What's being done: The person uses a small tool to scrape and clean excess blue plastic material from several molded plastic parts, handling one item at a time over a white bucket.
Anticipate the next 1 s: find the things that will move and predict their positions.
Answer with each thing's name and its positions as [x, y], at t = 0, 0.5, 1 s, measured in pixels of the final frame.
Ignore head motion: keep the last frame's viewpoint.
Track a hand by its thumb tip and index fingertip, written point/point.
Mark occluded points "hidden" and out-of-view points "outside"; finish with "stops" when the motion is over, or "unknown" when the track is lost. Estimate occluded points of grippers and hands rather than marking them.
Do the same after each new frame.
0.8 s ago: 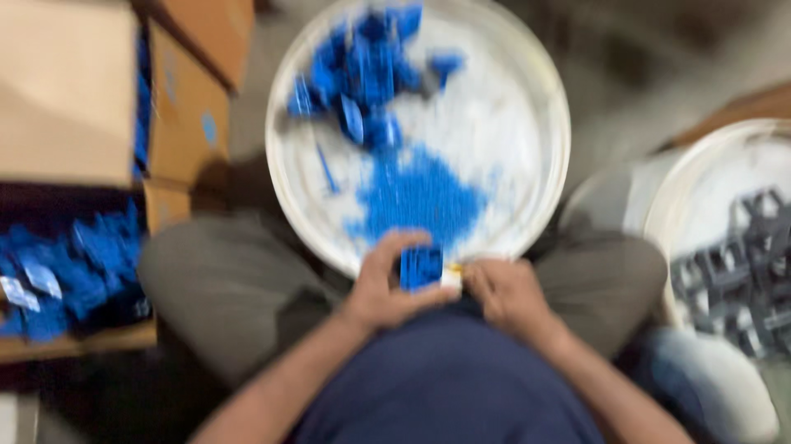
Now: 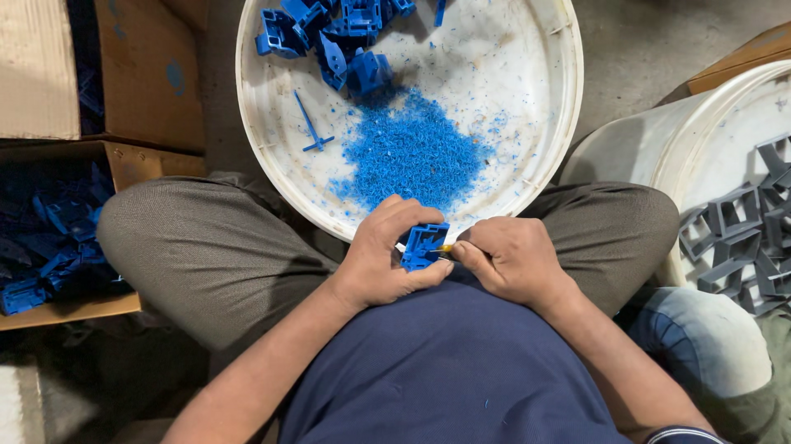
blue molded plastic part: [423, 245] [425, 248] [443, 217]
small yellow-handled scraping tool: [445, 250] [443, 251] [477, 215]
left hand: [443, 271]/[437, 225] [441, 273]/[434, 230] [470, 251]/[459, 191]
right hand: [455, 249]/[472, 252] [454, 255]/[467, 249] [490, 229]/[489, 224]

